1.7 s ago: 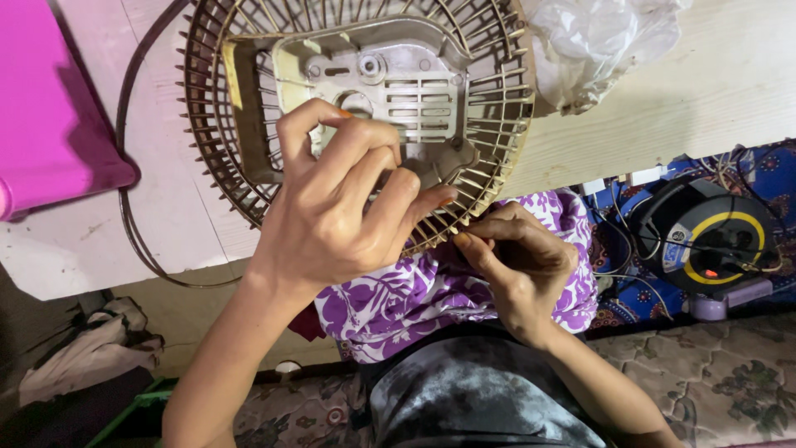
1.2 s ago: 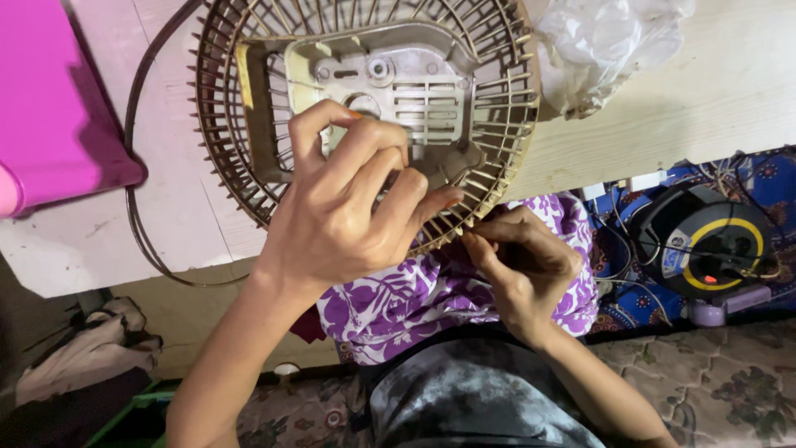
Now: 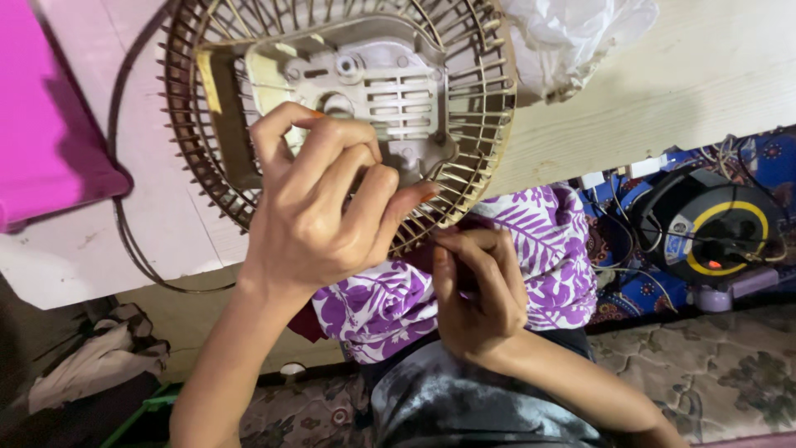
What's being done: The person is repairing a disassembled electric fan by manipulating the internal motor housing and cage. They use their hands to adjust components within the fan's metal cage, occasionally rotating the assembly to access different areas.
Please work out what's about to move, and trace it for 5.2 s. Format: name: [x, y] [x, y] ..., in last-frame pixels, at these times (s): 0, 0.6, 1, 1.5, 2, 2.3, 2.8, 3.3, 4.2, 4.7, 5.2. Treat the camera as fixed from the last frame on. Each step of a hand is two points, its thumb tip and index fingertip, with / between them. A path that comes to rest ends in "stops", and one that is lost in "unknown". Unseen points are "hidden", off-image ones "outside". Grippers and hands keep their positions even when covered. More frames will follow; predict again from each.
round fan cage with motor housing: [338, 97] [332, 90] [329, 90] [330, 92] [339, 80] [343, 77] stops
left hand: [428, 185]/[381, 190] [432, 173]/[377, 183] [429, 166]/[368, 180] [420, 175]/[376, 181] [432, 182]/[384, 173] [431, 180]/[385, 169] [433, 178]/[383, 165] [432, 174]/[383, 164] [427, 170]/[381, 164] [428, 176]/[383, 171] [432, 175]/[383, 168]
right hand: [447, 245]/[451, 233] [443, 237]/[447, 225] [441, 237]/[442, 220] [447, 241]/[465, 220] [500, 262]/[493, 241] [485, 246]/[504, 241] [451, 272]/[469, 257] [419, 266]/[460, 231] [454, 231]/[455, 209] [442, 241]/[472, 229] [449, 233]/[457, 217]

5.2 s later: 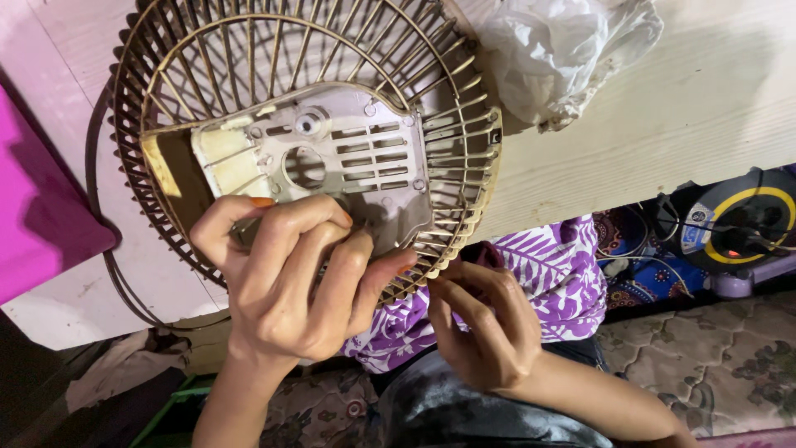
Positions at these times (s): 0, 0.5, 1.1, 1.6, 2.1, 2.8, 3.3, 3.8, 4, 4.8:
right hand: [441, 284]/[445, 277] [433, 295]/[451, 290] [430, 293]/[441, 268] [445, 297]/[443, 277] [443, 301]/[447, 285] [438, 301]/[439, 279] [434, 301]/[435, 277] [457, 302]/[453, 278] [450, 293]/[448, 273] [430, 302]/[436, 282]

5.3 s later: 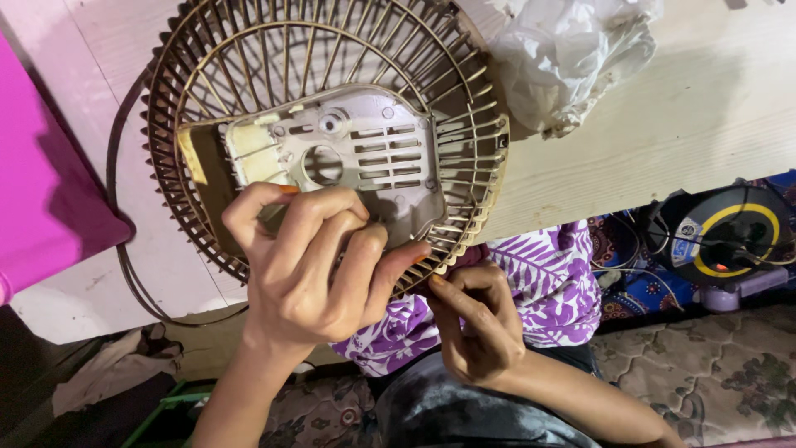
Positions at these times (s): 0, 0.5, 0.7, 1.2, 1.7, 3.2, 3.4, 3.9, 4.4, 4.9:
round fan cage with motor housing: [326, 143] [325, 143] [323, 142] [324, 141] [324, 144] [317, 142] [316, 143] [316, 141] [319, 148] [334, 211]
left hand: [427, 247]/[376, 235] [423, 244]/[373, 239] [423, 242]/[372, 235] [426, 244]/[372, 235] [428, 244]/[375, 238] [423, 243]/[367, 239] [421, 240]/[366, 240] [421, 243]/[367, 239] [435, 244]/[374, 238] [474, 210]/[435, 182]
right hand: [433, 289]/[439, 278] [447, 282]/[448, 270] [436, 284]/[441, 274] [444, 283]/[444, 272] [438, 282]/[443, 269] [440, 282]/[439, 268] [426, 296]/[433, 276] [452, 272]/[447, 260] [476, 276]/[481, 269] [537, 301]/[532, 281]

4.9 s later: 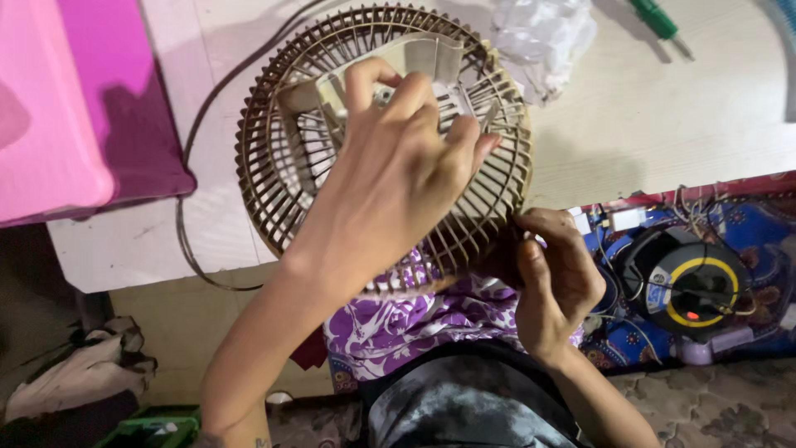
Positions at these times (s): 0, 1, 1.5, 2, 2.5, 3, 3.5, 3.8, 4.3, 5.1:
round fan cage with motor housing: [383, 147] [373, 146] [373, 143] [374, 140] [376, 137] [374, 134] [372, 133] [370, 132] [371, 125] [368, 122]
left hand: [480, 141]/[453, 131] [458, 141]/[431, 146] [448, 141]/[426, 141] [451, 141]/[425, 144] [450, 141]/[425, 148] [449, 135]/[419, 153] [448, 139]/[417, 156] [446, 139]/[418, 154] [443, 144]/[415, 160] [437, 171]/[399, 187]
right hand: [528, 241]/[523, 225] [492, 206]/[498, 191] [482, 195]/[497, 195] [487, 208]/[499, 196] [471, 223]/[486, 198] [471, 214]/[476, 192] [480, 219]/[483, 195] [471, 221]/[475, 195] [475, 229]/[478, 203] [465, 273]/[474, 249]

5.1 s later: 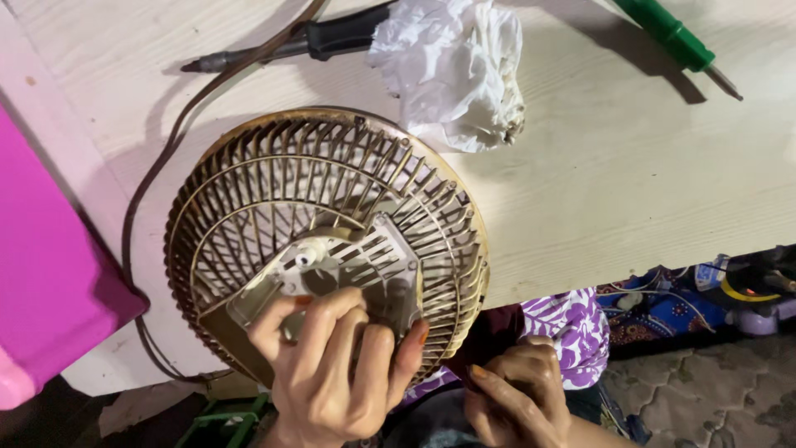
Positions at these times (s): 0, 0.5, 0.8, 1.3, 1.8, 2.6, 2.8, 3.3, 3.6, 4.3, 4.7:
left hand: [422, 318]/[376, 340] [428, 324]/[378, 351] [427, 324]/[378, 351] [428, 323]/[379, 348] [426, 319]/[377, 348] [423, 325]/[378, 355] stops
right hand: [471, 376]/[480, 369] [474, 362]/[477, 344] [467, 361]/[466, 354] [464, 377]/[466, 358] [473, 374]/[472, 354] [484, 375]/[477, 356] [496, 370]/[489, 357] [473, 376]/[472, 356] [474, 378]/[472, 348] [484, 371]/[479, 349] [491, 362]/[481, 346]

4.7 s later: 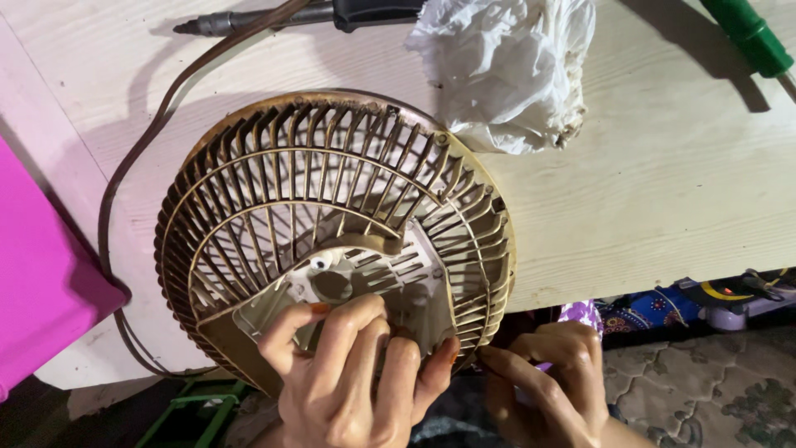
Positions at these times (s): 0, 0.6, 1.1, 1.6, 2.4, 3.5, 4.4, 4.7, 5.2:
round fan cage with motor housing: [336, 250] [334, 250] [334, 250] [333, 251] [332, 252] [331, 267] [327, 280] [321, 278] [312, 274]
right hand: [501, 361]/[496, 347] [502, 377]/[501, 349] [493, 373]/[499, 342] [490, 357]/[499, 351] [482, 359]/[496, 343] [509, 343]/[508, 339] [485, 344]/[477, 356] [486, 327]/[484, 344] [484, 327]/[485, 320]

